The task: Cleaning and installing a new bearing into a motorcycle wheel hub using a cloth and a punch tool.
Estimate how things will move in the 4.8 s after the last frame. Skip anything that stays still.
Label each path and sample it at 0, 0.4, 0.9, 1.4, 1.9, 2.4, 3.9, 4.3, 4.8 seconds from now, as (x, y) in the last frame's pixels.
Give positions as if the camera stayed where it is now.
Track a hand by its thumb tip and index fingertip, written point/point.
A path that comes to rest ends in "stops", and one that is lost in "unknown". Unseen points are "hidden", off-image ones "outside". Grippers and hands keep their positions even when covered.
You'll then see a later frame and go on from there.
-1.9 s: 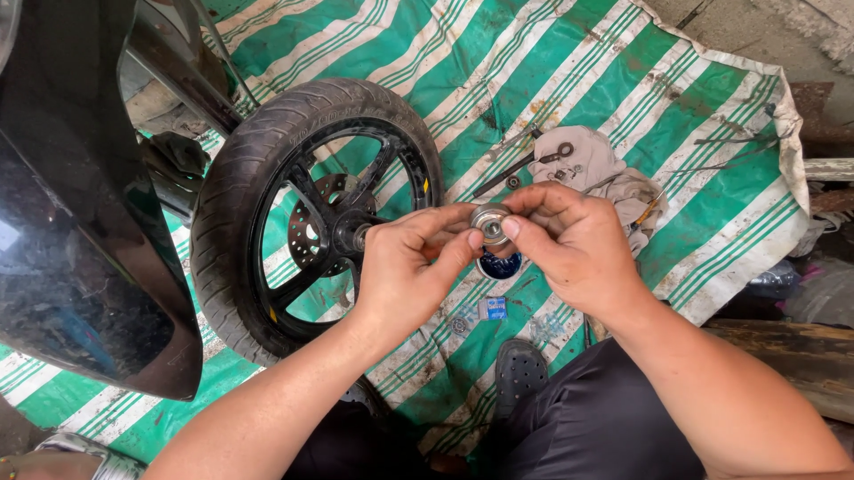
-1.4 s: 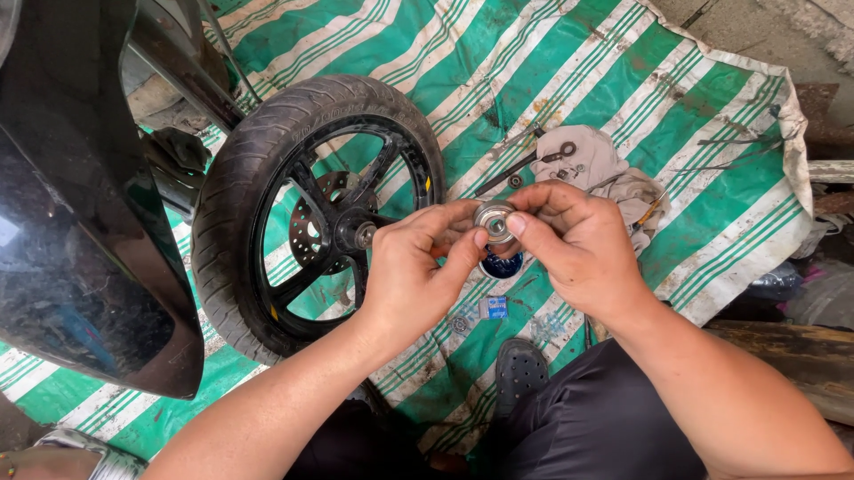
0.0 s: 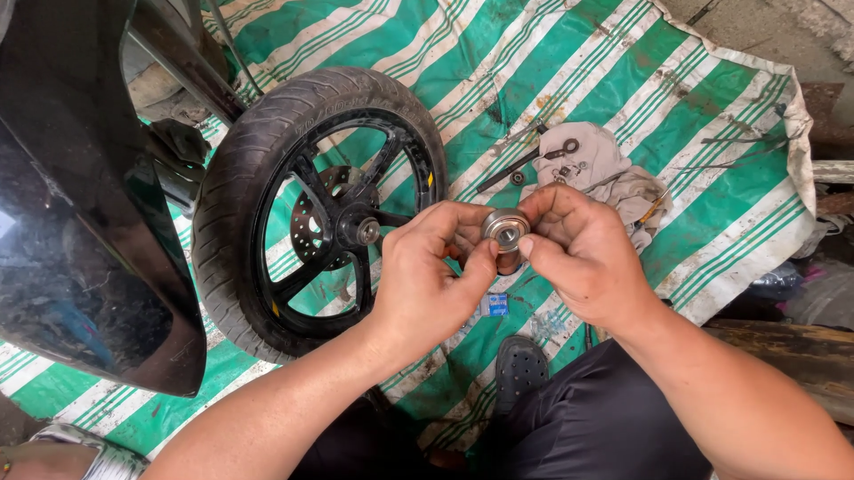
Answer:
shiny silver bearing: (506, 231) (503, 231) (505, 245) (502, 240) (511, 256) stops
left hand: (485, 239)/(496, 214) (481, 243)/(491, 220) (482, 246)/(498, 218) (480, 245)/(494, 229) (487, 274)/(505, 239) (485, 273)/(502, 244) (481, 274)/(499, 249) (485, 272)/(491, 260) (483, 280)/(499, 244)
right hand: (518, 244)/(512, 218) (523, 235)/(512, 217) (513, 251)/(502, 231) (524, 239)/(510, 229) (535, 264)/(520, 251) (533, 267)/(519, 253) (530, 267)/(519, 252) (529, 269)/(519, 256) (536, 265)/(520, 251)

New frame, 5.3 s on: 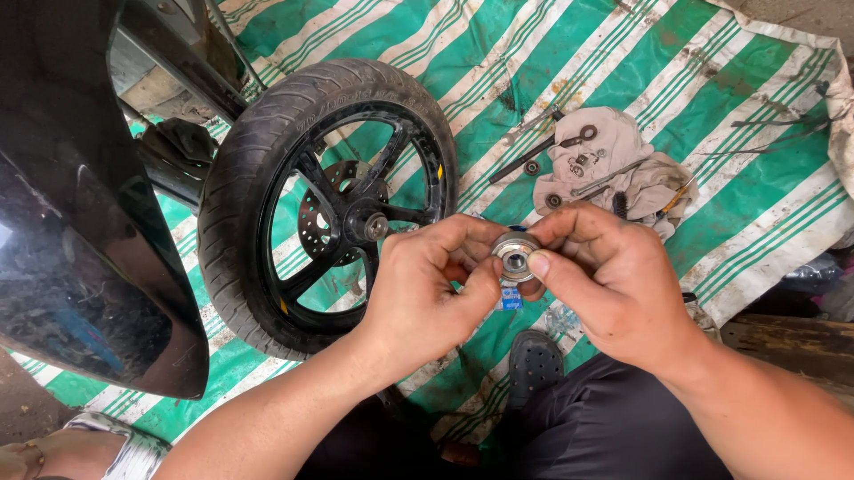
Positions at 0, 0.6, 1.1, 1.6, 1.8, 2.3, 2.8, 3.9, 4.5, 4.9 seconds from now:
shiny silver bearing: (515, 257) (511, 258) (516, 254) (504, 266) (502, 254) (502, 243) (569, 186) (569, 226) (579, 220) (576, 195)
long black T-handle wrench: hidden hidden hidden hidden hidden hidden hidden (597, 315) (605, 311) (626, 271)
left hand: (494, 269)/(508, 249) (489, 269)/(500, 253) (489, 265)/(500, 223) (490, 264)/(496, 252) (489, 253)/(496, 242) (496, 264)/(504, 226) (574, 185)/(572, 174) (566, 221)/(571, 212) (577, 216)/(579, 203) (575, 187)/(577, 175)
right hand: (540, 269)/(535, 253) (536, 273)/(530, 255) (542, 265)/(529, 247) (522, 276)/(513, 256) (521, 266)/(513, 250) (527, 248)/(513, 237) (579, 193)/(576, 178) (625, 291)/(635, 286) (636, 277)/(635, 282) (643, 283)/(640, 287)

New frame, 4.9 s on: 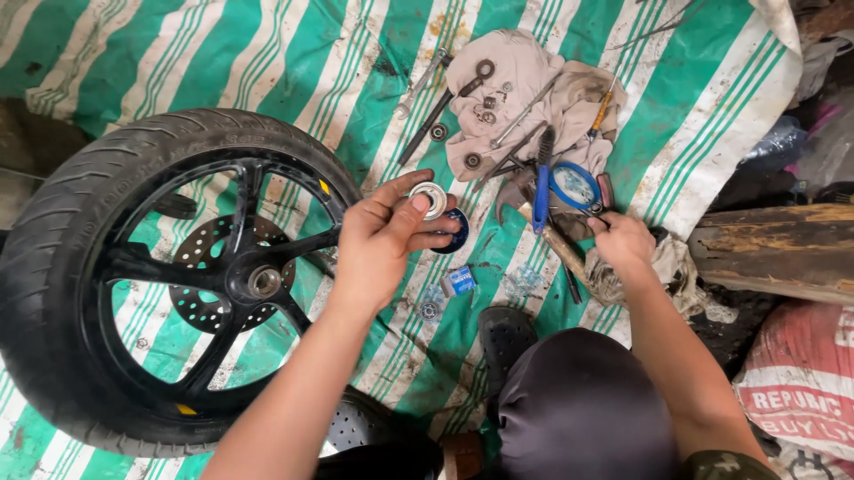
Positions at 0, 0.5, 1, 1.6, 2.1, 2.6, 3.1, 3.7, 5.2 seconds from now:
shiny silver bearing: (427, 201) (308, 333) (331, 321) (443, 391) (452, 431) (462, 447) stops
long black T-handle wrench: (574, 213) (580, 160) (617, 123) (694, 229) (665, 426) (637, 461) (676, 467) (668, 459) (646, 472)
blue wire brush: (543, 180) (588, 155) (566, 195) (543, 276) stops
left hand: (417, 197)/(425, 176) (299, 335)/(316, 298) (315, 332)/(333, 285) (432, 398)/(452, 364) (441, 440)/(456, 418) (452, 452)/(464, 433) stops
right hand: (594, 221)/(595, 224) (597, 213)/(590, 220) (625, 196)/(615, 196) (763, 409)/(777, 351) outside outside outside outside outside

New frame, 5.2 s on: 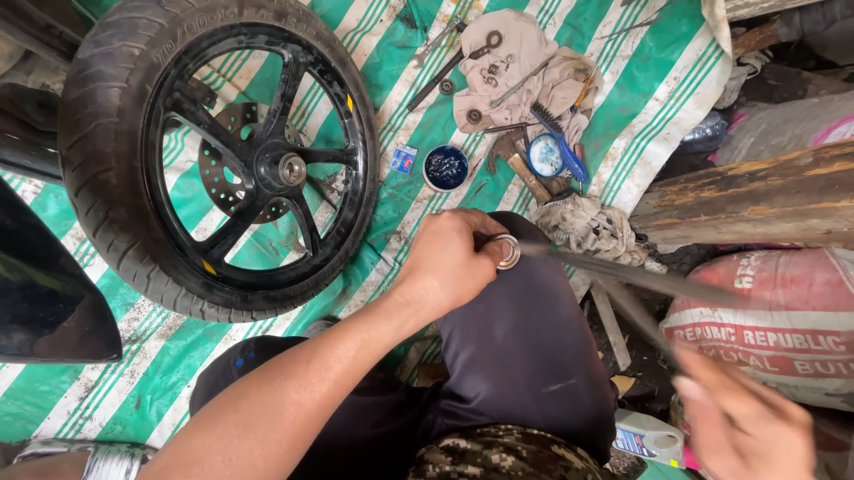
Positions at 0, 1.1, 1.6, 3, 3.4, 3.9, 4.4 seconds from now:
long black T-handle wrench: (624, 299) (614, 302) (666, 297) (708, 323) (670, 284) (649, 292) (631, 300)
left hand: (496, 246)/(499, 243) (499, 245)/(501, 248) (496, 247)/(498, 249) (497, 248)/(499, 253) (504, 251)/(505, 247) (485, 261)/(497, 237) (497, 262)/(499, 249)
right hand: (699, 390)/(701, 360) (693, 406)/(694, 371) (712, 403)/(717, 367) (710, 401)/(721, 376) (707, 386)/(716, 352) (702, 393)/(708, 361) (687, 392)/(693, 362)

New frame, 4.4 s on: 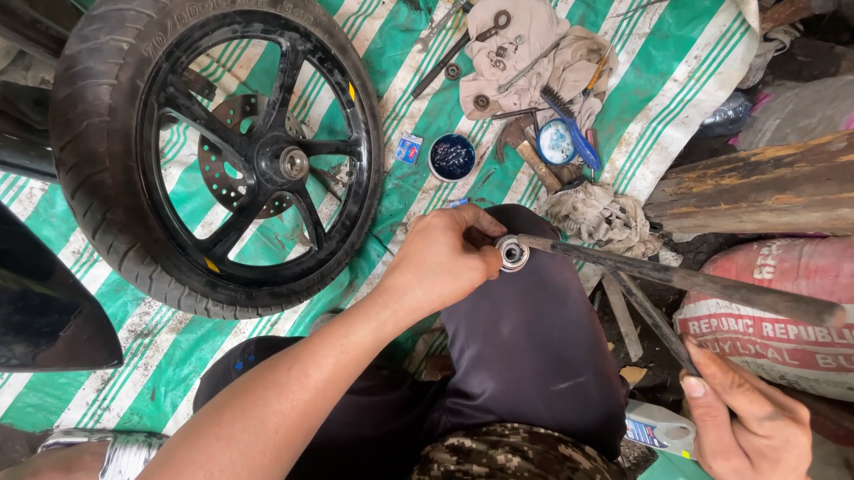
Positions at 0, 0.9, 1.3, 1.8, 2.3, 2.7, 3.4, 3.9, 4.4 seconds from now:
shiny silver bearing: (511, 253) (505, 255) (509, 257) (479, 231) (477, 188) (482, 190) (495, 194) (487, 183) (455, 135)
long black T-handle wrench: (635, 293) (621, 297) (644, 297) (731, 151) (578, 47) (570, 61) (579, 68) (564, 88) (551, 66)
left hand: (495, 257)/(498, 244) (486, 261)/(495, 245) (484, 262)/(499, 241) (459, 245)/(461, 181) (458, 210)/(458, 142) (456, 204)/(460, 143) (467, 204)/(471, 139) (472, 193)/(472, 142) (440, 146)/(440, 130)
right hand: (692, 387)/(698, 357) (682, 388)/(683, 353) (684, 388)/(692, 353) (709, 317)/(707, 251) (534, 200)/(547, 154) (520, 211)/(537, 151) (527, 214)/(544, 157) (513, 192)/(534, 153) (527, 111)/(539, 94)

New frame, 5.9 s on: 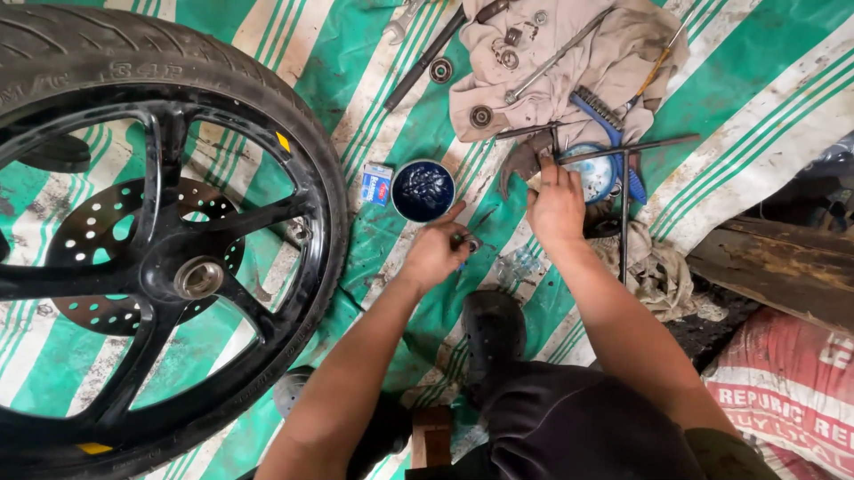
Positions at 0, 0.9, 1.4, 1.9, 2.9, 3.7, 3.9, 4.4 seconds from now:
shiny silver bearing: (467, 241) (428, 214) (391, 198) (421, 203) (413, 211) (446, 196) (454, 198) (456, 203)
wooden-handled claw hammer: (528, 163) (487, 222) (485, 208) (479, 199) stops
tub of blue grease: (423, 191) (402, 153) (361, 86) stops
dark worn bearing: (480, 116) (480, 116) (480, 116) (464, 96) (492, 103) (457, 190) stops
left hand: (469, 245)/(469, 234) (428, 218)/(429, 211) (387, 200)/(383, 193) (413, 208)/(411, 200) (406, 214)/(405, 207) (438, 200)/(435, 192) (446, 202)/(442, 193) (448, 207)/(443, 199)
right hand: (531, 192)/(545, 154) (484, 229)/(483, 207) (475, 177)/(490, 156) (464, 102)/(472, 76) (483, 116)/(499, 75) (484, 215)/(491, 190) (476, 221)/(483, 196) (455, 214)/(458, 190)

